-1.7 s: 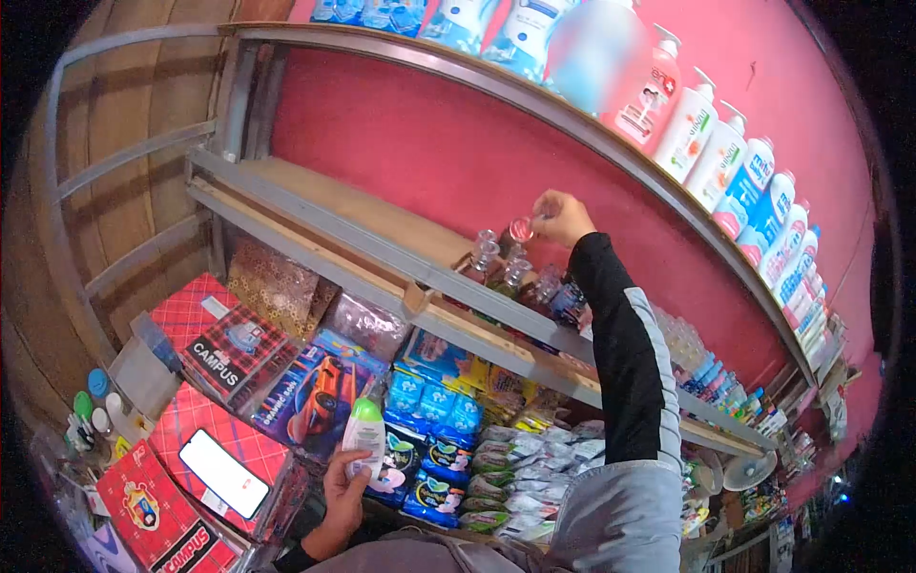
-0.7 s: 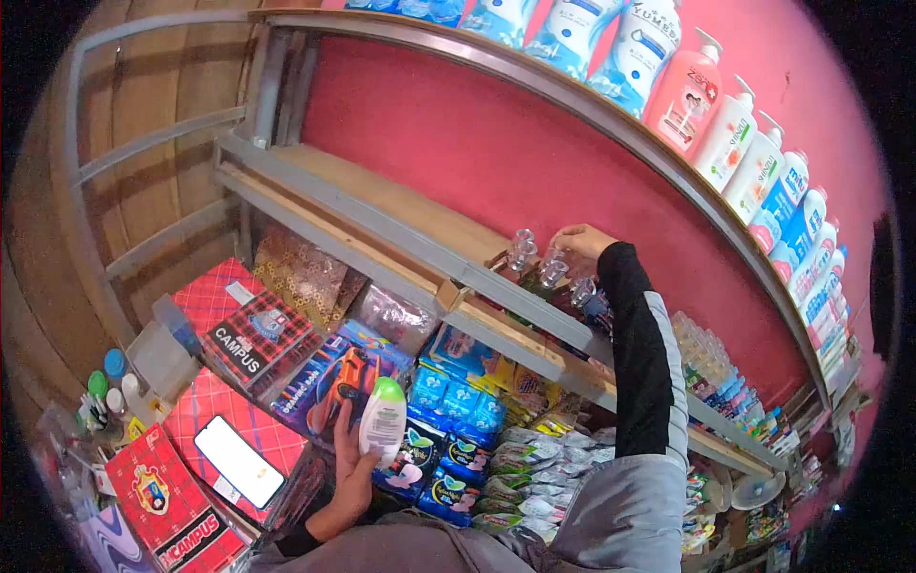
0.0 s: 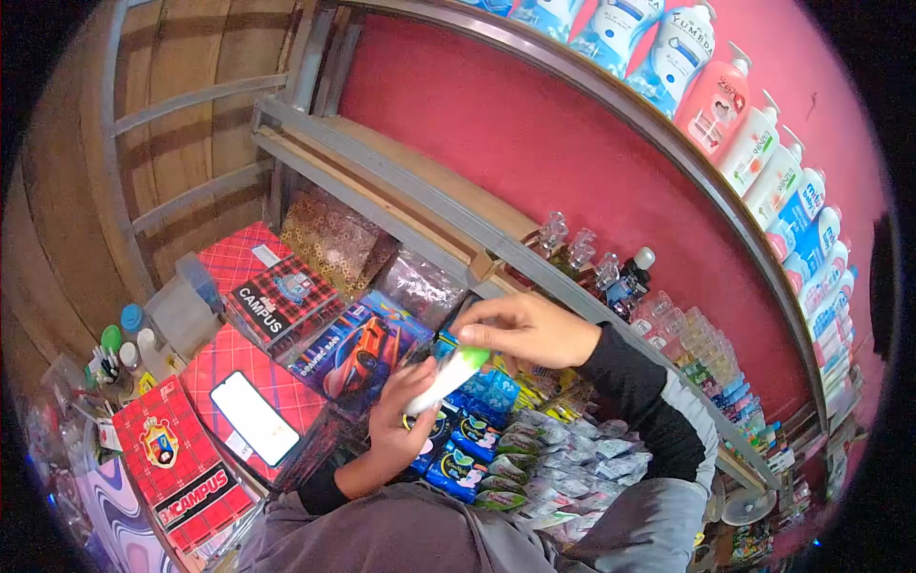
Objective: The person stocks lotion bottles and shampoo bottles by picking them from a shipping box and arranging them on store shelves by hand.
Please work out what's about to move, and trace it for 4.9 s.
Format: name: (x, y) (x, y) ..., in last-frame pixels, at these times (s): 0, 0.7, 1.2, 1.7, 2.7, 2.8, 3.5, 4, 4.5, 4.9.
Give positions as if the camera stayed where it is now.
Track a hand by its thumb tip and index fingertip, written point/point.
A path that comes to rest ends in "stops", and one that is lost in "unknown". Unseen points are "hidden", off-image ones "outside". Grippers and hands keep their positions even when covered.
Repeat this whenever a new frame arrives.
white lotion bottle with green cap: (447, 380) (512, 188) (498, 225) (500, 223) (500, 223) (500, 224) (513, 227) stops
left hand: (436, 408)/(427, 378) (406, 418)/(392, 381) (395, 408)/(379, 371) (392, 406)/(378, 369) (397, 410)/(384, 375) (396, 411)/(383, 375) (408, 420)/(398, 384) (489, 513)/(496, 491) unknown
right hand: (464, 339)/(459, 338) (529, 176)/(532, 159) (509, 217)/(509, 204) (508, 220)/(508, 204) (507, 229)/(503, 211) (506, 230)/(502, 212) (521, 199)/(521, 169) (566, 522)/(578, 507) unknown

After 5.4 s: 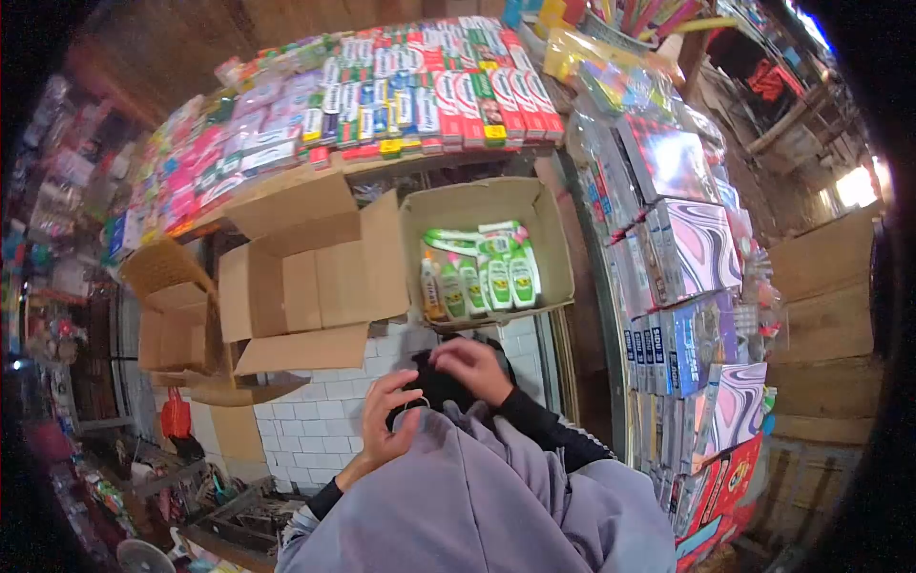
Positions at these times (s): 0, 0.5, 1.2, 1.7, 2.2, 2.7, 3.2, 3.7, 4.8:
white lotion bottle with green cap: (499, 228) (497, 218) (471, 233) (468, 234) (437, 303) (449, 561) outside outside outside
white lotion bottle with pink cap: hidden hidden hidden hidden (493, 234) (388, 325) outside outside hidden
left hand: (415, 408)/(416, 394) (458, 291)/(457, 275) (464, 236)/(447, 216) (491, 278)/(466, 263) (462, 340)/(443, 324) (470, 542)/(429, 509) outside outside outside
right hand: (441, 360)/(437, 354) (512, 219)/(515, 225) (489, 241)/(489, 231) (502, 242)/(510, 236) (496, 236)/(503, 226) (404, 318)/(387, 298) outside outside unknown

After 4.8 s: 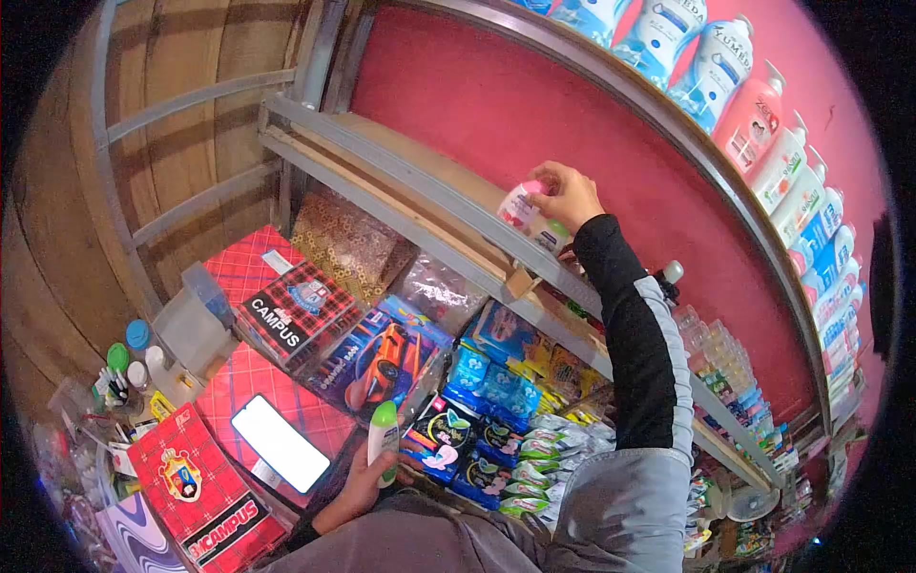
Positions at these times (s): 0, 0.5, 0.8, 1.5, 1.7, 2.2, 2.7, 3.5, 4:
white lotion bottle with green cap: (382, 441) (381, 432) (383, 430) (457, 423) (468, 426) (591, 184) (555, 216) (562, 214) hidden
left hand: (391, 452)/(397, 422) (390, 441)/(395, 414) (392, 440)/(396, 412) (418, 400)/(481, 400) (422, 410)/(487, 406) (401, 423)/(441, 413) (399, 420)/(434, 410) (434, 410)/(459, 402) (523, 447)/(549, 451)
right hand: (530, 198)/(532, 180) (523, 211)/(523, 197) (523, 212)/(524, 187) (470, 396)/(455, 379) (487, 409)/(474, 391) (605, 173)/(607, 154) (567, 217)/(562, 205) (586, 199)/(577, 186) (654, 447)/(659, 431)

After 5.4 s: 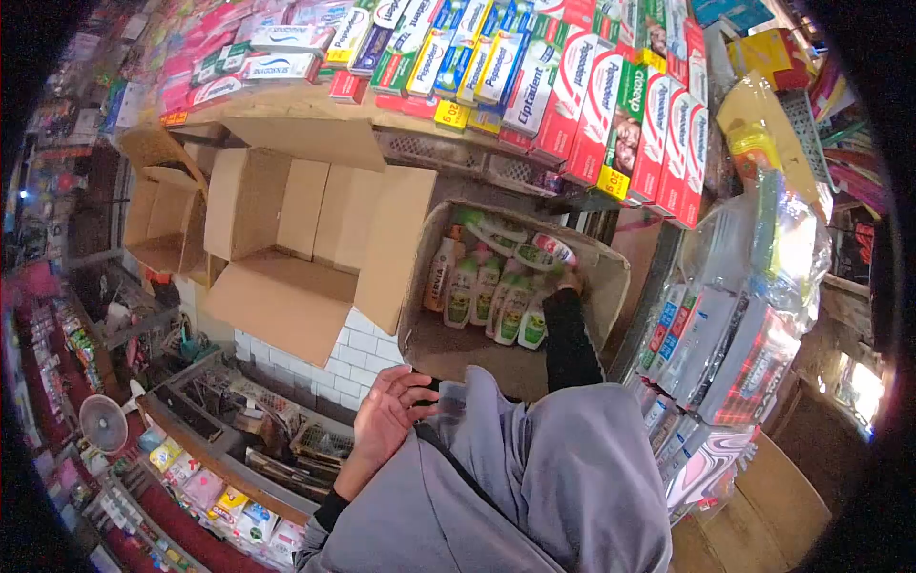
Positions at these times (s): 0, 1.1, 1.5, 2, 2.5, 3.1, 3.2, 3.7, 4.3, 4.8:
white lotion bottle with pink cap: (552, 249) (532, 262) (522, 255) (542, 242) (403, 322) (261, 572) outside outside outside outside
white lotion bottle with green cap: hidden hidden hidden (519, 260) (438, 373) outside outside outside outside outside
left hand: (373, 387)/(407, 366) (389, 380)/(415, 361) (386, 386)/(415, 366) (386, 386)/(414, 365) (383, 414)/(357, 358) outside/(319, 572) outside outside outside outside
right hand: (562, 263)/(565, 264) (552, 240)/(575, 251) (549, 238)/(569, 248) (544, 241)/(563, 243) (421, 322)/(412, 276) outside/(232, 563) outside outside outside outside

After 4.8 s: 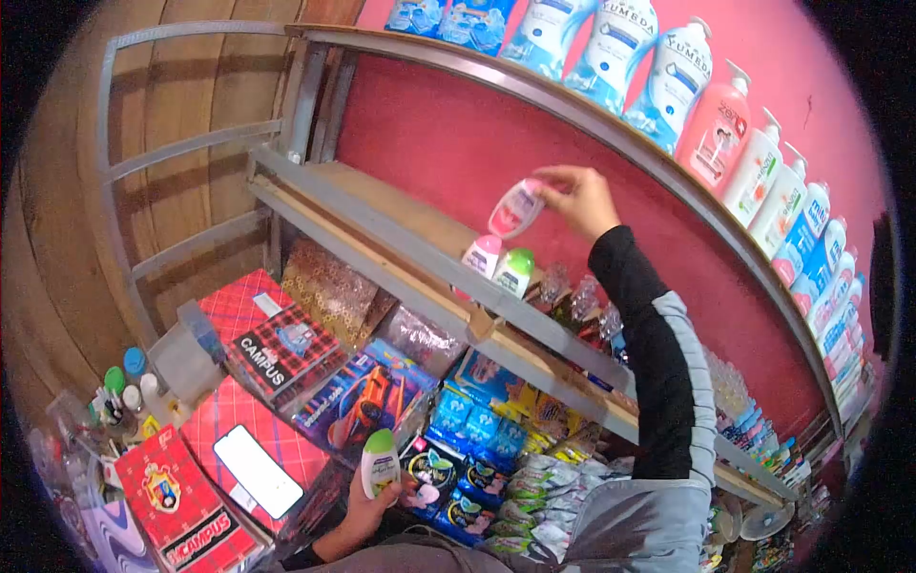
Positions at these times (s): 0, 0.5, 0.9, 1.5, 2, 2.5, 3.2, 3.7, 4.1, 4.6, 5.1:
white lotion bottle with pink cap: (517, 209) (478, 239) (485, 239) (480, 241) (481, 240) (487, 236) (495, 234) stops
white lotion bottle with green cap: (379, 466) (353, 452) (351, 450) (355, 451) (356, 450) (353, 450) (356, 453) (357, 451) (360, 452) (385, 432) (468, 372)
left hand: (398, 486)/(389, 461) (366, 464)/(358, 448) (364, 461)/(359, 447) (368, 458)/(363, 444) (370, 459)/(361, 442) (367, 462)/(357, 445) (374, 460)/(366, 444) (377, 459)/(370, 445) (378, 459)/(372, 447) (359, 420)/(405, 421) (407, 404)/(449, 387)
right hand: (537, 189)/(536, 175) (488, 232)/(489, 223) (495, 237)/(490, 230) (489, 244)/(489, 227) (486, 247)/(484, 230) (495, 241)/(482, 227) (532, 259)/(518, 243) (532, 266)/(517, 251) (532, 264)/(519, 247) (506, 242)/(497, 223) (497, 355)/(476, 326)

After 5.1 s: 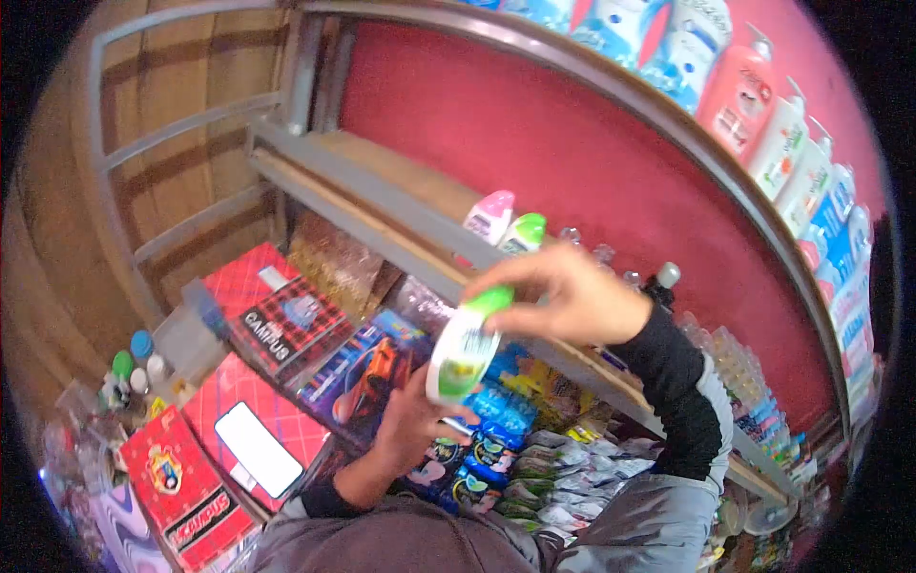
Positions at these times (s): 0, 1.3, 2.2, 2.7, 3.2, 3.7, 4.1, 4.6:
white lotion bottle with green cap: (465, 348) (535, 219) (548, 231) hidden hidden hidden hidden hidden
left hand: (400, 382)/(449, 363) (392, 448)/(413, 434) (392, 492)/(407, 467) outside unknown
right hand: (494, 331)/(471, 298) (540, 209)/(531, 209) (568, 152)/(559, 133) outside unknown

